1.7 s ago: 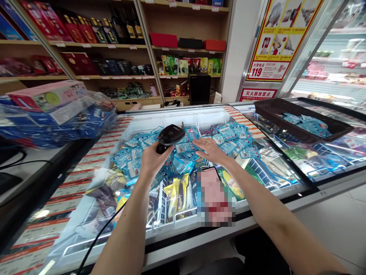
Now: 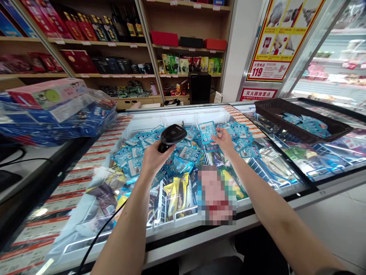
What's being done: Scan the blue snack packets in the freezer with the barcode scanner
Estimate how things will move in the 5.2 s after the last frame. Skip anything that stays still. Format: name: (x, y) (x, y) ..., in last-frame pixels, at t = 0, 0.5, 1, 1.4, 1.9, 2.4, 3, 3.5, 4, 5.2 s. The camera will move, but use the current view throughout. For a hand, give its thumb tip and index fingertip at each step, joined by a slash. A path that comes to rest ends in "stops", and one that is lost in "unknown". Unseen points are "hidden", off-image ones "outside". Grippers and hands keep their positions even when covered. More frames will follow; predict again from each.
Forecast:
black barcode scanner: (172, 136) (175, 138) (183, 142) (183, 141) (177, 137) (176, 136) (178, 138) (180, 139) (182, 139) (184, 140)
blue snack packet: (208, 132) (209, 132) (207, 134) (206, 135) (219, 135) (219, 137) hidden hidden hidden hidden
blue snack packet: hidden hidden hidden hidden hidden hidden (191, 153) (196, 147) (206, 136) (220, 130)
left hand: (174, 147)/(168, 150) (178, 148)/(172, 152) (186, 152)/(180, 154) (186, 151)/(181, 154) (179, 147)/(175, 149) (178, 146)/(174, 148) (180, 148)/(174, 151) (182, 149)/(175, 152) (183, 150)/(178, 152) (186, 151)/(180, 155)
right hand: (211, 136)/(215, 130) (210, 137)/(214, 134) (207, 139)/(212, 136) (206, 140)/(210, 136) (225, 132)/(226, 128) (213, 137)/(214, 132) (200, 148)/(199, 145) (199, 151)/(201, 144) (205, 141)/(211, 140) (219, 134)/(224, 130)

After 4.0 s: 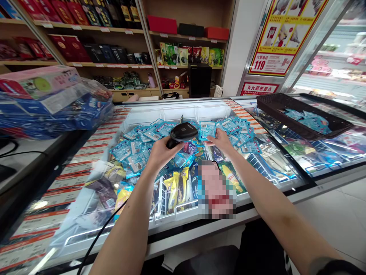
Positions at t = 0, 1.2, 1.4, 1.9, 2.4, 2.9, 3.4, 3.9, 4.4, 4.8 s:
black barcode scanner: (182, 134) (185, 135) (182, 134) (177, 131) (171, 129) (170, 130) (172, 130) (172, 130) (174, 131) (179, 131)
blue snack packet: (208, 131) (221, 125) (225, 126) (225, 127) hidden hidden hidden hidden hidden hidden
blue snack packet: hidden hidden hidden hidden hidden (189, 129) (191, 130) (190, 133) (197, 125) (204, 126)
left hand: (184, 145)/(178, 147) (187, 146)/(180, 149) (185, 145)/(178, 148) (181, 142)/(174, 146) (175, 139)/(170, 143) (174, 139)/(170, 143) (175, 140)/(170, 143) (175, 140)/(171, 144) (177, 140)/(171, 145) (182, 142)/(175, 145)
right hand: (206, 136)/(212, 135) (220, 129)/(225, 125) (228, 128)/(233, 123) (218, 133)/(218, 131) (197, 135)/(199, 125) (198, 135)/(191, 125) (195, 135)/(195, 127) (191, 135)/(194, 130) (202, 127)/(204, 127) (207, 131)/(209, 132)

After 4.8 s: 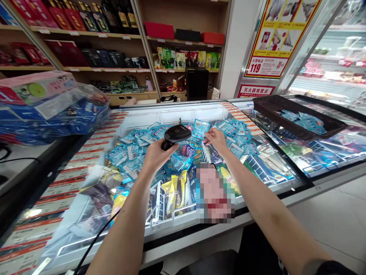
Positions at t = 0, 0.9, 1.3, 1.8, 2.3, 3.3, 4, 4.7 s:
black barcode scanner: (176, 135) (183, 134) (179, 132) (178, 132) (178, 133) stops
blue snack packet: (201, 129) (201, 130) (208, 126) (213, 130) (205, 130) hidden hidden hidden
blue snack packet: hidden hidden hidden hidden hidden (193, 141) (201, 131) (202, 131)
left hand: (179, 146)/(172, 149) (186, 143)/(179, 147) (181, 142)/(174, 146) (180, 142)/(174, 146) (180, 143)/(174, 146) (180, 144)/(173, 148) stops
right hand: (204, 134)/(207, 135) (204, 134)/(207, 136) (213, 129)/(215, 126) (213, 130)/(216, 125) (196, 142)/(198, 142) (192, 145)/(196, 140) (203, 133)/(206, 133) (201, 135)/(206, 137)

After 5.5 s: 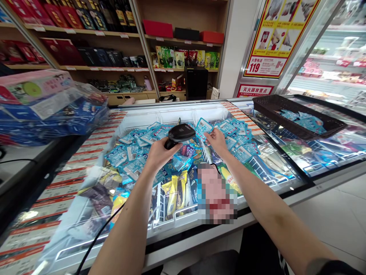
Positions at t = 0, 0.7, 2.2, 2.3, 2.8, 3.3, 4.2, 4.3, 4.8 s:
black barcode scanner: (180, 134) (179, 133) (158, 128) (158, 128) (158, 128) (160, 129) (178, 134) stops
blue snack packet: hidden hidden (176, 133) (176, 133) (179, 135) (186, 134) (202, 134) stops
left hand: (183, 145)/(176, 148) (182, 144)/(176, 148) (162, 137)/(159, 142) (163, 138)/(159, 142) (162, 137)/(159, 142) (165, 138)/(161, 141) (180, 144)/(173, 149) stops
right hand: (204, 133)/(207, 135) (203, 133)/(208, 136) (187, 137)/(184, 131) (183, 135)/(180, 128) (184, 139)/(184, 134) (189, 140)/(193, 132) (205, 137)/(210, 139) stops

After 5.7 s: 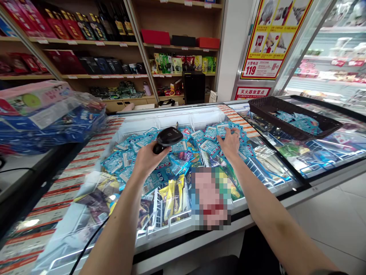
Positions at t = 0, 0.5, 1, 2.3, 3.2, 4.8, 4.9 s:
black barcode scanner: (168, 138) (162, 139) (163, 141) (169, 145) (162, 141) (139, 137) (140, 137)
blue snack packet: hidden hidden (186, 149) (194, 140) (213, 135) hidden hidden
left hand: (171, 149)/(164, 151) (165, 150)/(160, 151) (165, 151)/(161, 152) (171, 156)/(164, 159) (165, 151)/(159, 155) (145, 147)/(141, 151) (145, 147)/(142, 151)
right hand: (219, 135)/(226, 128) (192, 146)/(188, 135) (186, 149)/(189, 148) (196, 143)/(199, 136) (222, 131)/(219, 129) (161, 165)/(170, 160) (161, 165)/(170, 161)

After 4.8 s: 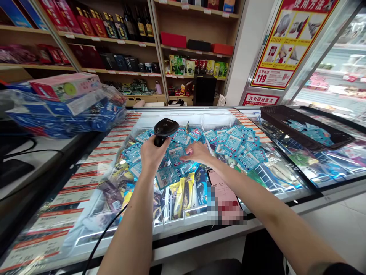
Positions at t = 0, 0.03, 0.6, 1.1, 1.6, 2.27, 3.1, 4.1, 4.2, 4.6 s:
black barcode scanner: (165, 130) (165, 130) (184, 136) (192, 140) (194, 141) (193, 140) (181, 133) (170, 131) (167, 130) (164, 131)
blue snack packet: (177, 155) (177, 155) (217, 138) (218, 137) (216, 138) (216, 138) (241, 132) (239, 136) stops
left hand: (169, 139)/(164, 143) (169, 140)/(164, 143) (186, 145)/(180, 149) (194, 150)/(186, 153) (196, 150)/(187, 153) (195, 150)/(187, 152) (185, 144)/(179, 146) (174, 140)/(170, 146) (172, 140)/(168, 145) (169, 140)/(165, 146)
right hand: (180, 159)/(187, 155) (180, 159)/(188, 156) (218, 142)/(222, 138) (218, 141)/(221, 139) (217, 142)/(220, 140) (217, 142)/(221, 142) (238, 135)/(248, 130) (203, 142)/(201, 137) (197, 141)/(196, 137) (185, 144)/(187, 132)

